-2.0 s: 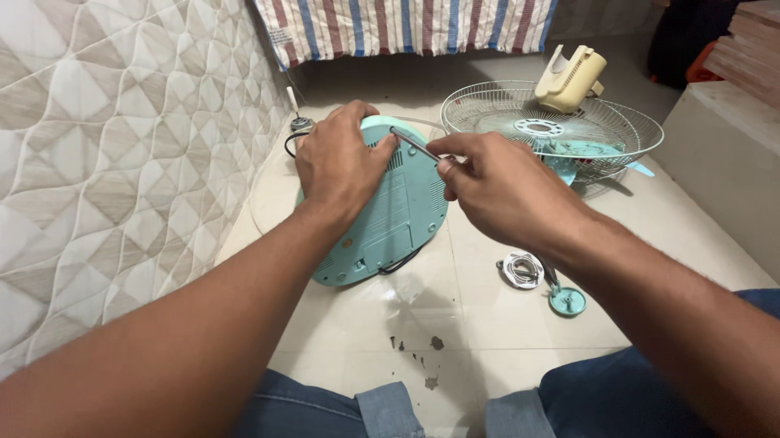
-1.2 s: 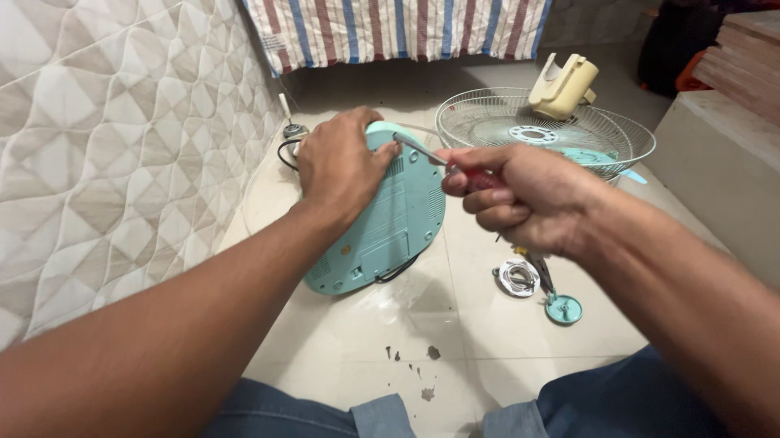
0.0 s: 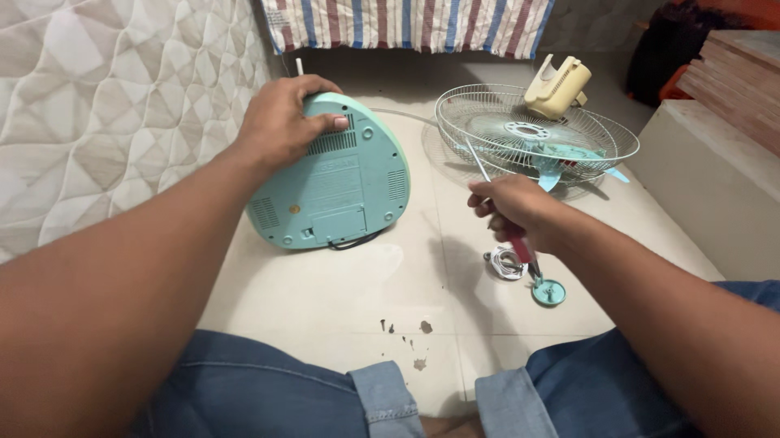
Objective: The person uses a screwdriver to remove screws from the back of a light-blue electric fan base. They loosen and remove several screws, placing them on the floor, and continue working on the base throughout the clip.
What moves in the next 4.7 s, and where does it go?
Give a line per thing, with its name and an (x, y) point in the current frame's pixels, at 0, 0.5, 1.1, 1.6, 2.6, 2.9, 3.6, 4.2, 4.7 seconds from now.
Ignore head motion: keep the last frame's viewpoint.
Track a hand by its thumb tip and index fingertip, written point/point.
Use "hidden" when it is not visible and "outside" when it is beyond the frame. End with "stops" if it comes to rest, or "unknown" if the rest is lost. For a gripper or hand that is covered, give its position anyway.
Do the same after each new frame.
red-handled screwdriver: (502, 214) (539, 208) (522, 245) (527, 213) (473, 218) (451, 226) (447, 242) (437, 245) (387, 239)
round silver ring nut: (506, 263) (506, 263) (491, 268) (470, 265) (470, 265) (470, 265) hidden hidden hidden
small metal screw: hidden hidden hidden hidden hidden (410, 217) (401, 237) (392, 246) (346, 218)
left hand: (347, 126)/(339, 99) (343, 169)/(341, 128) (374, 212)/(380, 204) (370, 221)/(379, 217) (290, 237)/(279, 254) (241, 221)/(267, 215) (291, 236)/(294, 240) (393, 237)/(388, 236) (335, 209)/(344, 208)
right hand: (473, 187)/(473, 205) (517, 236)/(519, 215) (502, 264)/(516, 250) (522, 244)/(521, 238) (437, 215)/(441, 209) (425, 222)/(421, 198) (411, 246)/(415, 215) (400, 246)/(401, 234) (391, 244)/(395, 261)

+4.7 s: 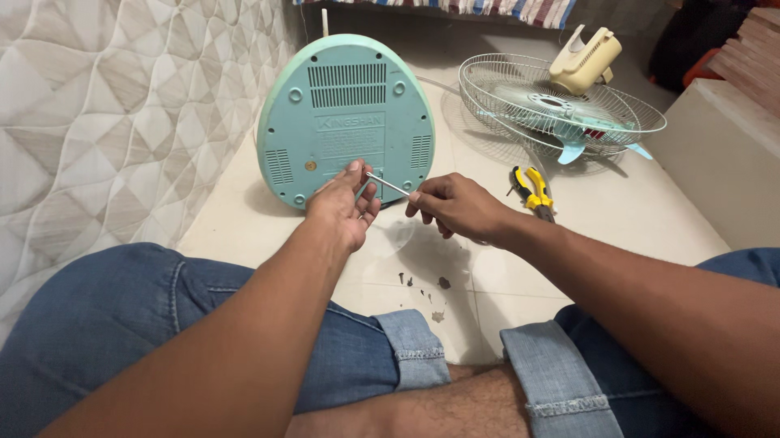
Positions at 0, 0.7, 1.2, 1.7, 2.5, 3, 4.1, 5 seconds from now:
red-handled screwdriver: (407, 195) (410, 194) (467, 226) (462, 233) (452, 230) (439, 234) (444, 225) (441, 228)
left hand: (356, 162)/(363, 163) (364, 170)/(369, 172) (399, 181)/(404, 188) (424, 176)/(432, 186) (425, 186)/(440, 192) (429, 181)/(434, 191) (426, 194)/(437, 209) (433, 207)/(445, 217)
right hand: (411, 198)/(412, 218) (414, 191)/(422, 210) (433, 212)/(442, 215) (442, 210)/(446, 219) (435, 200)/(432, 211) (423, 213)/(429, 228) (441, 214)/(438, 214) (456, 230)/(439, 219)

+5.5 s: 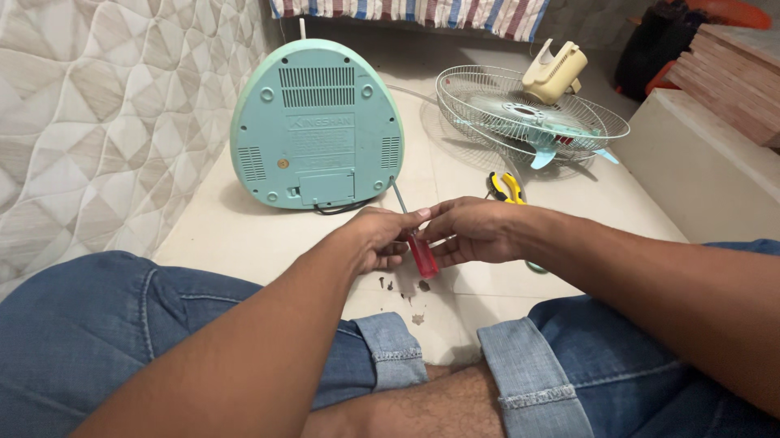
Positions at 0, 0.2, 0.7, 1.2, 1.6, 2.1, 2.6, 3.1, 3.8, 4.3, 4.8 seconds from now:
left hand: (430, 210)/(419, 233) (417, 212)/(416, 224) (416, 201)/(414, 221) (403, 200)/(404, 211) (417, 207)/(416, 240) (405, 222)/(416, 237) (407, 216)/(417, 230) (413, 215)/(421, 231) (406, 218)/(422, 230) (412, 209)/(421, 227) (410, 209)/(422, 233)
right hand: (424, 233)/(416, 227) (424, 230)/(411, 233) (419, 232)/(414, 224) (417, 223)/(403, 236) (414, 235)/(409, 230) (415, 242)/(402, 231) (412, 234)/(399, 235) (410, 232)/(407, 230) (414, 232)/(402, 236) (408, 231)/(409, 229) (414, 230)/(412, 225)

